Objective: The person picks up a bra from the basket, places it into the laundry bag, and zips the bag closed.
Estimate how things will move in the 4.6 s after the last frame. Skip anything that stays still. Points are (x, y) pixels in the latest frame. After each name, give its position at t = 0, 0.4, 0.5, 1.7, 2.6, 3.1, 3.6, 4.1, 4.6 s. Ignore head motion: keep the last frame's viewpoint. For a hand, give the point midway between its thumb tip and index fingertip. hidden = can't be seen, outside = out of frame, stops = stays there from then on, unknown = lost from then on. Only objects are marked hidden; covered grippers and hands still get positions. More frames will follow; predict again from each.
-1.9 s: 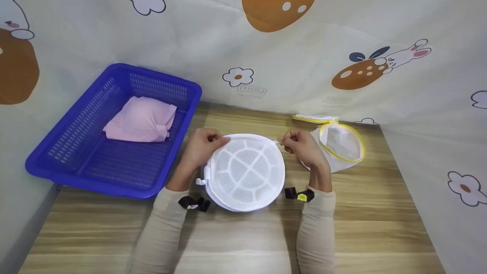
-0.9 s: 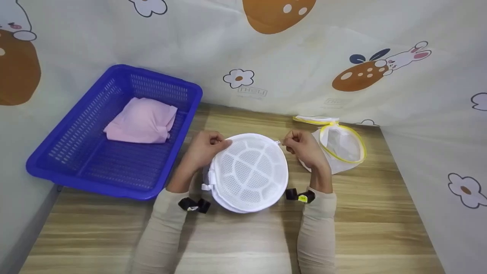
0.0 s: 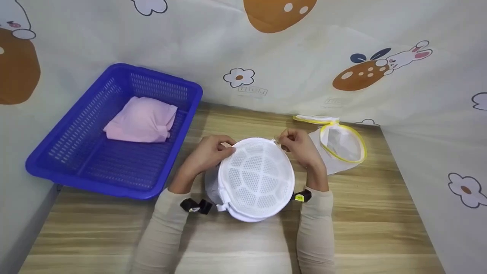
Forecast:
left hand: (234, 151) (236, 149) (236, 149) (233, 149) (231, 147) (229, 146) (228, 145) stops

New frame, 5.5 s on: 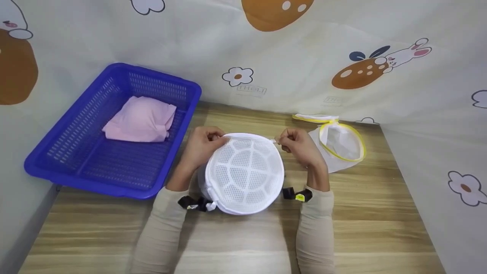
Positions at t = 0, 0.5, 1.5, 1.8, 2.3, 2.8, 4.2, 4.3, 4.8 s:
white round mesh laundry bag: (244, 174) (243, 171) (242, 165) (242, 164) (243, 163) (245, 166) (247, 173) stops

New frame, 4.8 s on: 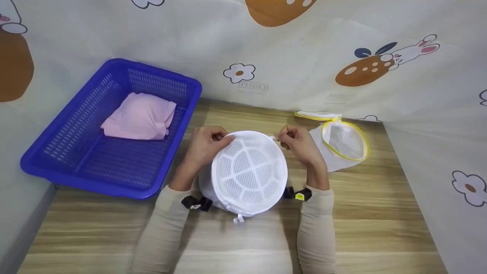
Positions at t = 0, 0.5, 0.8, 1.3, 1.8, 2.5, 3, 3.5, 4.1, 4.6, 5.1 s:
white round mesh laundry bag: (247, 173) (248, 173) (247, 173) (246, 171) (246, 171) (244, 168) (244, 166) (243, 164) stops
left hand: (229, 141) (228, 141) (228, 140) (225, 139) (225, 138) (221, 136) (220, 135) (218, 133) stops

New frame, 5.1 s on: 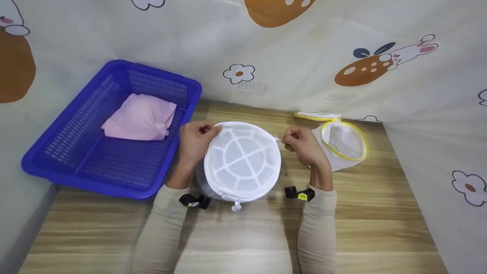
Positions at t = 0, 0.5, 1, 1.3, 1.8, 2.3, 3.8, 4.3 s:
white round mesh laundry bag: (241, 161) (241, 161) (241, 158) (244, 159) (247, 164) (248, 169) (247, 173) (246, 172)
left hand: (215, 131) (215, 131) (211, 130) (216, 131) (222, 131) (228, 138) (224, 140) (224, 140)

